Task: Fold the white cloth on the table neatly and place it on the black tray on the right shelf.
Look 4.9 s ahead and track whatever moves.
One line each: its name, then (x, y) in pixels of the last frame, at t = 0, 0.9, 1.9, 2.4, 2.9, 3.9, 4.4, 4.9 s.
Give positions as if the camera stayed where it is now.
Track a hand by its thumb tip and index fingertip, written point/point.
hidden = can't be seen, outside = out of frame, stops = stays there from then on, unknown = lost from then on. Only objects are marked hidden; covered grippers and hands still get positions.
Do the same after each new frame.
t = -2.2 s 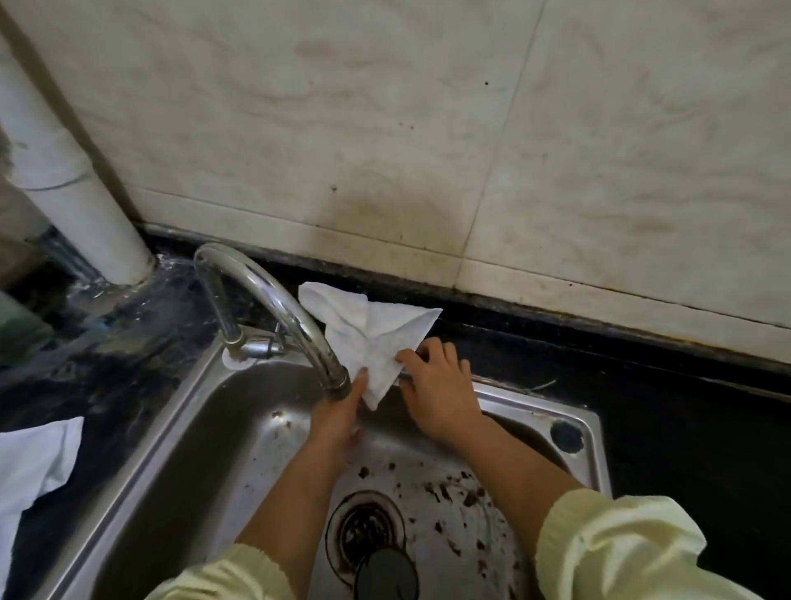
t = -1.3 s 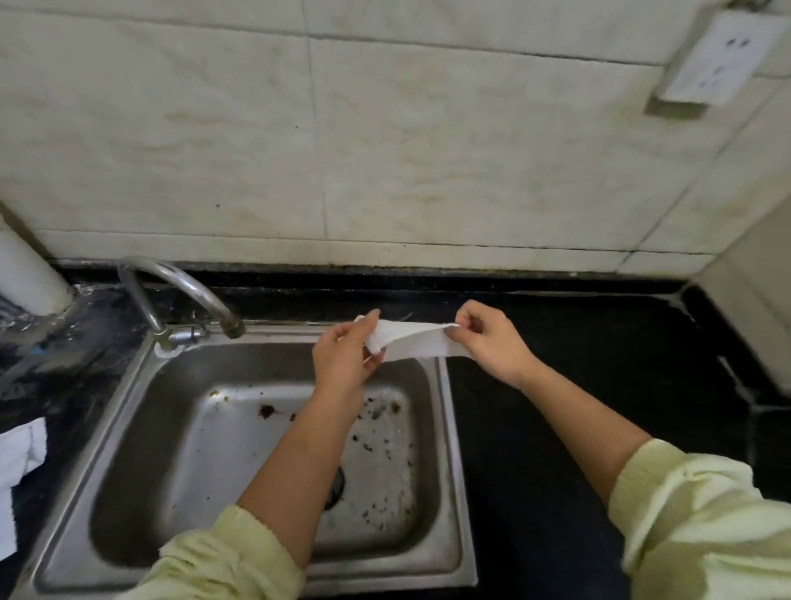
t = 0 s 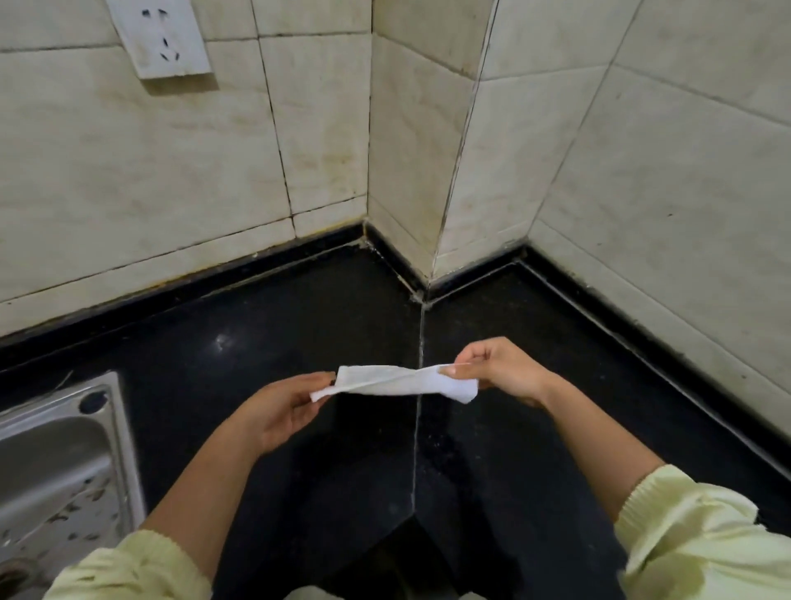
white cloth: (398, 381) (396, 404) (391, 396) (390, 403) (389, 403) (352, 395) (355, 387) (354, 396)
left hand: (328, 381)/(336, 378) (346, 390)/(342, 397) (363, 405)/(354, 402) (343, 416)/(327, 418) (344, 424)/(326, 412) (326, 405)/(328, 409) stops
right hand: (444, 372)/(454, 377) (452, 397)/(450, 393) (417, 399)/(422, 402) (433, 425)/(458, 417) (435, 420)/(447, 426) (364, 393)/(364, 390) (342, 401)/(339, 397) (386, 387)/(379, 389)

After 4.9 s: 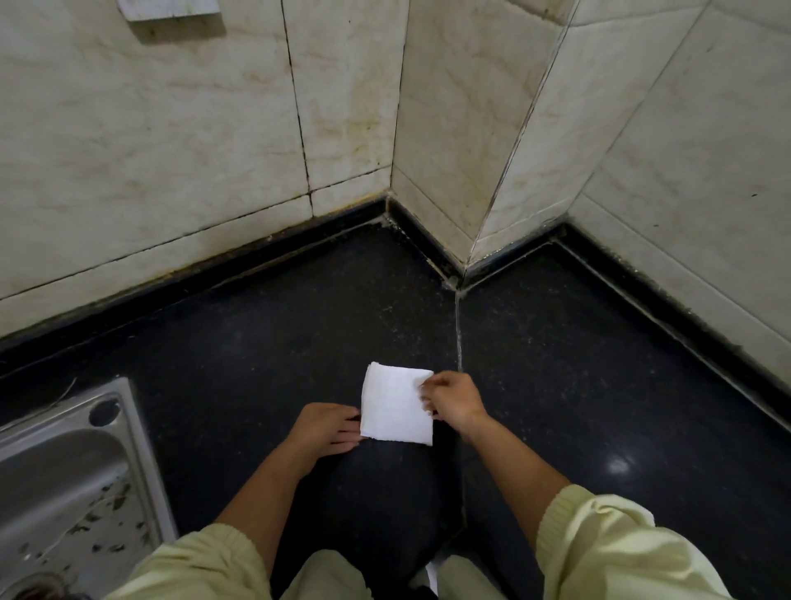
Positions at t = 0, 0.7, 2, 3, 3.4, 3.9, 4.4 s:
white cloth: (397, 403) (399, 410) outside hidden hidden hidden hidden
left hand: (358, 411)/(364, 414) (380, 416)/(382, 410) outside unknown
right hand: (429, 390)/(421, 393) (421, 406)/(420, 409) outside unknown

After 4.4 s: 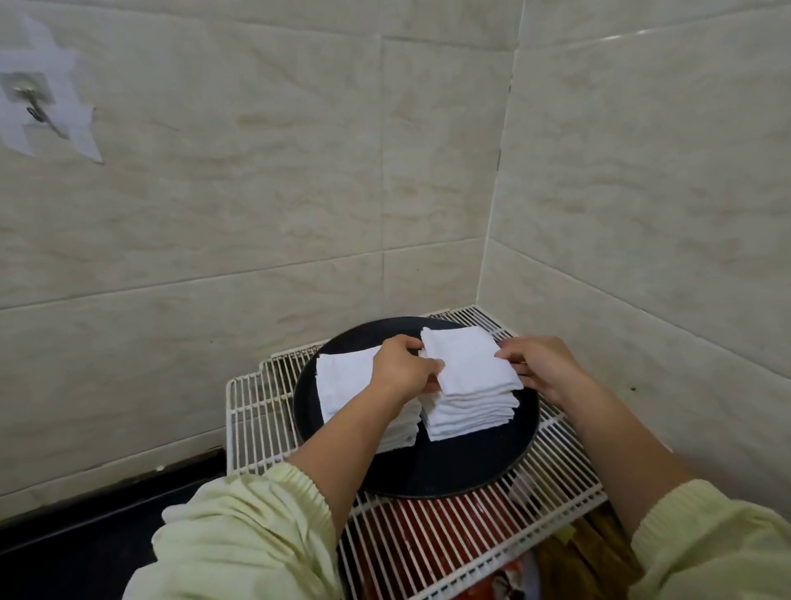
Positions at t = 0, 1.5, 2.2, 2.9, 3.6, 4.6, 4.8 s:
left hand: (441, 363)/(428, 350) outside unknown
right hand: (497, 358)/(495, 349) outside unknown

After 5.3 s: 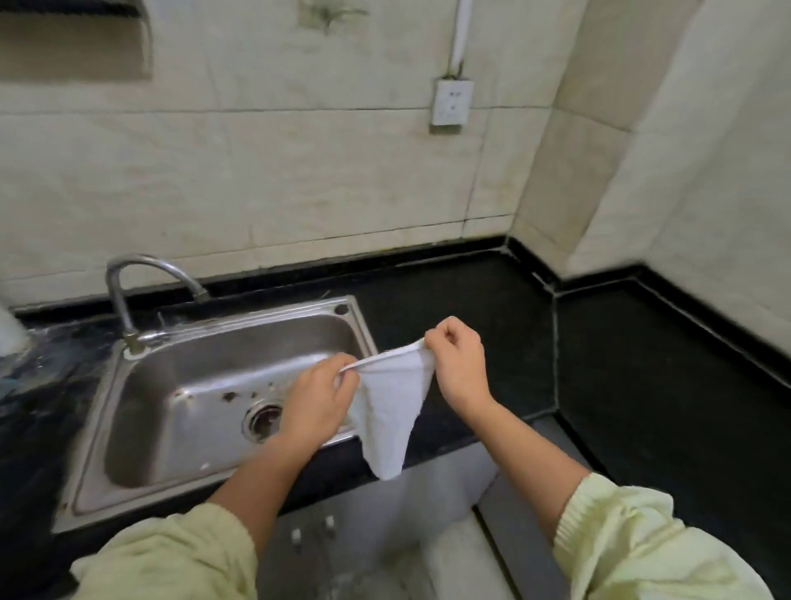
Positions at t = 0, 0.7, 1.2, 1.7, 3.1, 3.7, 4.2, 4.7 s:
white cloth: (391, 402) (760, 453) outside outside outside outside outside outside
left hand: (348, 367)/(358, 367) (725, 394)/(728, 400) outside (777, 505)/(755, 494) (767, 460)/(740, 452) (755, 490)/(724, 482) (747, 494)/(717, 480) (753, 491)/(722, 481)
right hand: (429, 336)/(438, 349) outside outside outside outside outside outside outside

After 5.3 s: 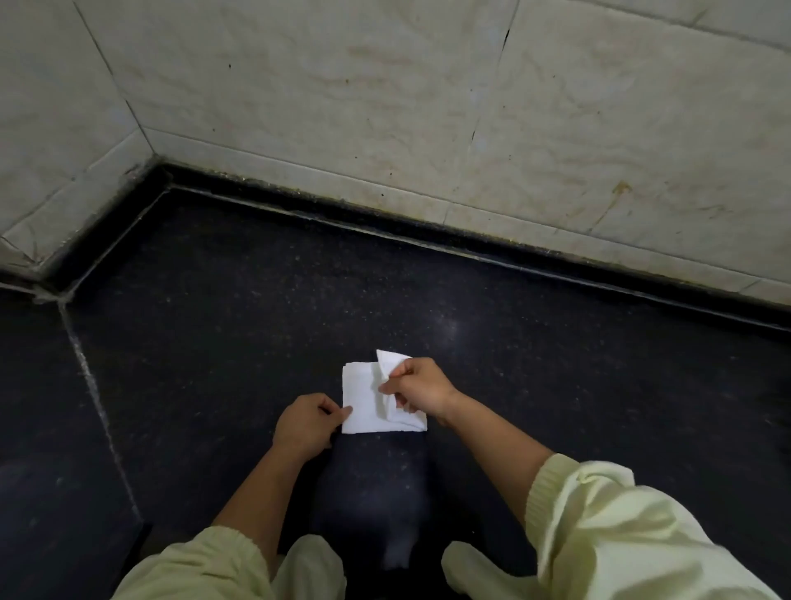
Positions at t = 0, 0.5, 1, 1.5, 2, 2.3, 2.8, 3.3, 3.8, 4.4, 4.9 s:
white cloth: (378, 396) (375, 395) (377, 398) (382, 401) (384, 395) (388, 388) (424, 399) (567, 432) outside outside outside
left hand: (351, 406)/(340, 417) (347, 404)/(338, 420) (321, 399)/(330, 413) (358, 424)/(349, 410) (351, 428)/(360, 421) (369, 403)/(382, 391) (394, 407)/(402, 388) (530, 427)/(538, 405) outside outside outside
right hand: (384, 387)/(393, 387) (359, 400)/(359, 399) (414, 377)/(409, 379) (402, 403)/(407, 401) (400, 391)/(402, 385) (405, 383)/(401, 372) (455, 404)/(453, 387) (599, 455)/(598, 434) outside outside outside

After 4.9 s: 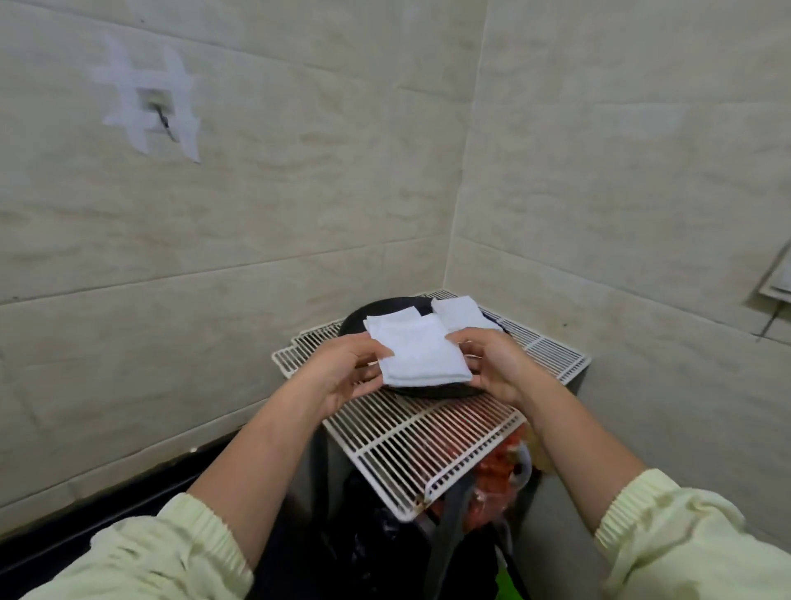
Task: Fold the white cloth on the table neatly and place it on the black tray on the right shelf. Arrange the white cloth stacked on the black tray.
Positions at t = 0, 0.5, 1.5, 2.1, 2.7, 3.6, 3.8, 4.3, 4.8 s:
white cloth: (420, 351) (480, 288) (473, 306) stops
stack of folded white cloths: (393, 318) (393, 318) (393, 318) (402, 346) (395, 347) (404, 349) stops
left hand: (391, 355)/(395, 340) (464, 298)/(460, 286) (409, 292)/(393, 281) (387, 332)/(391, 348) (413, 362)/(398, 373) (380, 341)/(377, 350) (404, 334)/(385, 347) (401, 337)/(396, 335) (399, 346)/(397, 346)
right hand: (446, 341)/(444, 338) (492, 283)/(491, 282) (470, 280)/(470, 277) (444, 321)/(449, 319) (418, 356)/(406, 342) (430, 307)/(422, 312) (441, 316)/(446, 316) (440, 326)/(448, 328) (438, 334)/(441, 332)

